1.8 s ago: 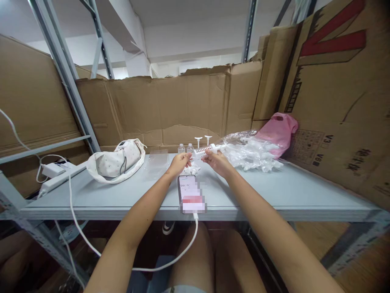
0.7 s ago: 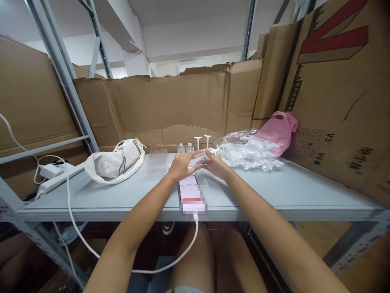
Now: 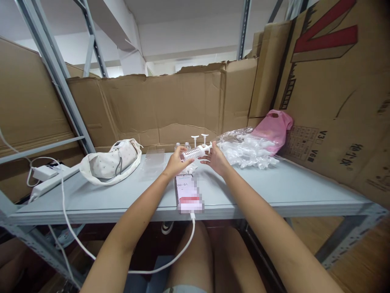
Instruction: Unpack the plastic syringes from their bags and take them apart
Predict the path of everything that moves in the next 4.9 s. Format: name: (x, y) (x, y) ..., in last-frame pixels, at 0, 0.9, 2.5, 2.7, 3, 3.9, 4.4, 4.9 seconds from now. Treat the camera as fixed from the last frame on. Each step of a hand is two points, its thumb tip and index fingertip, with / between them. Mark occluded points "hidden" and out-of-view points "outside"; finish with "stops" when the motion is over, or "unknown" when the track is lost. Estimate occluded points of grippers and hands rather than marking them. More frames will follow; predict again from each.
clear syringe barrel: (193, 154) (167, 148) (170, 151) stops
white syringe plunger: (207, 147) (207, 145) (199, 148) stops
clear plastic bag: (235, 141) (235, 141) (232, 147) (221, 136) (208, 122) (196, 148) (199, 152) (199, 154)
clear syringe barrel: hidden hidden hidden hidden (211, 129) (205, 149) (207, 149) (208, 150)
bunch of small white nozzles: hidden hidden hidden hidden (221, 143) (214, 161) stops
left hand: (193, 160)/(188, 151) (171, 151)/(165, 138) (185, 156)/(186, 150) (186, 155)/(188, 149) (191, 146)/(191, 141) (174, 143)/(175, 142) (172, 145)/(175, 140) (176, 151)/(179, 147)
right hand: (211, 141)/(201, 148) (206, 152)/(205, 152) (228, 152)/(239, 152) unknown

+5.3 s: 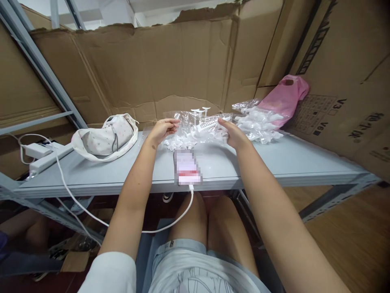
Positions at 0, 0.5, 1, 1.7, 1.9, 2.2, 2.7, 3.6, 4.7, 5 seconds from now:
clear plastic bag: (200, 129) (204, 132) (203, 129) (206, 116) (208, 114) (207, 114) (206, 117) (197, 106) (200, 106) (207, 109)
clear syringe barrel: (208, 125) (209, 125) (209, 127) (176, 106) (153, 113) (161, 133) (160, 137) stops
white syringe plunger: (192, 132) (192, 134) (191, 135) (157, 112) (147, 117) hidden hidden hidden hidden hidden
bunch of small white nozzles: (219, 137) (219, 137) (220, 135) (223, 131) (224, 132) (223, 132) (223, 132) (210, 104) (197, 117) (195, 127)
left hand: (174, 127)/(179, 122) (182, 131)/(188, 131) (181, 130)/(190, 122) (159, 107)/(161, 106) (151, 114)/(150, 113) (166, 138)/(163, 135) (168, 112)/(168, 118) (166, 111)/(176, 108) (168, 118)/(180, 114) (172, 120)/(185, 120)
right hand: (217, 119)/(219, 123) (219, 119)/(219, 125) (219, 118)/(219, 121) (227, 115)/(229, 116) (230, 115)/(232, 116) (230, 114)/(231, 117) (227, 115)/(229, 117) (223, 112)/(213, 121) (218, 115)/(215, 109) (212, 120)/(208, 112)

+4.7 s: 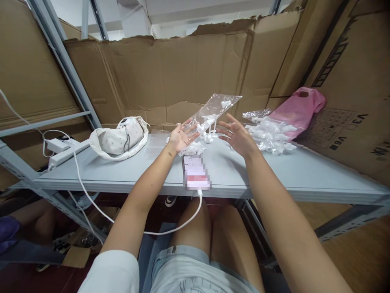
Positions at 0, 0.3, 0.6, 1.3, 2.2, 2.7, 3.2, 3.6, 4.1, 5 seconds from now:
clear plastic bag: (212, 113) (219, 116) (219, 116) (221, 121) (238, 115) (243, 112) (212, 131) (202, 141) (206, 149) (198, 154)
bunch of small white nozzles: (208, 123) (205, 133) (204, 134) (201, 137) (192, 144) (194, 148) hidden hidden hidden hidden
left hand: (179, 122)/(192, 120) (183, 124)/(196, 125) (183, 123)/(198, 126) (183, 123)/(200, 128) (188, 123)/(196, 132) (192, 125)/(195, 124) (183, 118)/(190, 125) (190, 129)/(189, 131) (193, 131)/(191, 134) (188, 123)/(190, 127)
right hand: (231, 122)/(228, 117) (224, 127)/(220, 119) (217, 131)/(217, 118) (215, 131)/(216, 125) (226, 127)/(229, 125) (233, 125)/(236, 122) (221, 134)/(221, 131) (211, 140)/(216, 143) (214, 132)/(219, 137) (213, 134)/(215, 137)

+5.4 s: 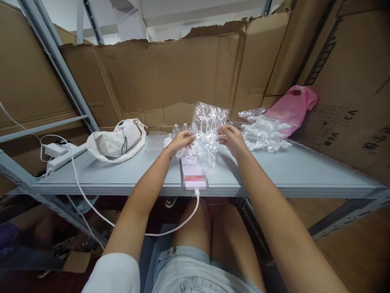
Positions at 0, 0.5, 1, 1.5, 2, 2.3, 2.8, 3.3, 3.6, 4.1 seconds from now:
clear plastic bag: (206, 134) (217, 114) (210, 111) (203, 124) (201, 123) (202, 120) (198, 114) (158, 135) (157, 144) (155, 145)
left hand: (197, 136)/(192, 139) (189, 137)/(192, 131) (196, 132)/(195, 134) (196, 132)/(194, 134) (197, 134)/(194, 137) (193, 136)/(190, 131) (189, 134)/(194, 128) (147, 140)/(148, 133) (151, 143)/(152, 137) (174, 145)/(170, 136)
right hand: (218, 127)/(220, 130) (217, 128)/(220, 132) (208, 134)/(208, 132) (206, 140)/(208, 132) (211, 137)/(211, 139) stops

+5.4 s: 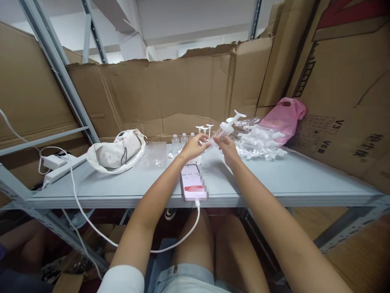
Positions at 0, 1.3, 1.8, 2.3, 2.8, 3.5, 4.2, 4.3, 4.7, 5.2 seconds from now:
clear syringe barrel: (221, 133) (217, 138) (217, 138) (218, 138) (218, 138) (220, 137) (208, 143) (210, 145) (212, 147) (207, 146)
white syringe plunger: (235, 118) (232, 131) (232, 132) (233, 132) (232, 132) (236, 131) (225, 139) (226, 139) (227, 140) (221, 143)
white syringe nozzle: (210, 142) (203, 145) (203, 144) (202, 145) (201, 146) (190, 153) hidden hidden hidden hidden
left hand: (212, 142)/(209, 139) (209, 147)/(203, 146) (205, 140)/(203, 144) (207, 144)/(203, 143) (206, 146)/(202, 142) (196, 152)/(195, 148) (200, 151)/(203, 139) (204, 153)/(205, 141) (208, 155)/(211, 141) (213, 152)/(210, 140)
right hand: (214, 137)/(213, 137) (212, 137)/(213, 140) (212, 138)/(212, 141) (213, 138)/(213, 140) (212, 139)/(213, 141) (214, 137)/(216, 139) (220, 131)/(215, 141) (221, 131)/(216, 142) (226, 133)/(219, 143) (218, 138)/(213, 144)

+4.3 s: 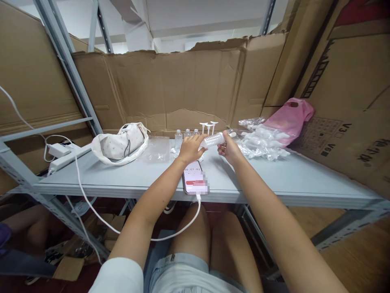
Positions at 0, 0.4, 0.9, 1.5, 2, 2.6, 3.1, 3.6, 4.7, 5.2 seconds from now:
clear syringe barrel: (213, 141) (215, 143) (211, 141) (193, 132) (191, 133) (199, 135) (199, 135) (197, 134) (192, 132) (192, 132)
white syringe plunger: (230, 136) (230, 137) (225, 140) (222, 135) (228, 132) (227, 133) (223, 131) (224, 131) (212, 131) (212, 131)
left hand: (207, 149)/(208, 137) (211, 151)/(214, 137) (216, 148)/(214, 136) (197, 132)/(191, 128) (199, 136)/(191, 129) (203, 142)/(201, 131) (202, 141)/(201, 132) (198, 139)/(198, 132) (198, 138)/(196, 133) (186, 141)/(187, 141)
right hand: (225, 127)/(219, 139) (230, 130)/(222, 140) (222, 135)/(217, 140) (218, 134)/(219, 140) (224, 134)/(225, 138) (222, 138)/(223, 139) (217, 140)/(219, 142) (218, 140)/(219, 141) (221, 137)/(222, 135) (262, 134)/(282, 129)

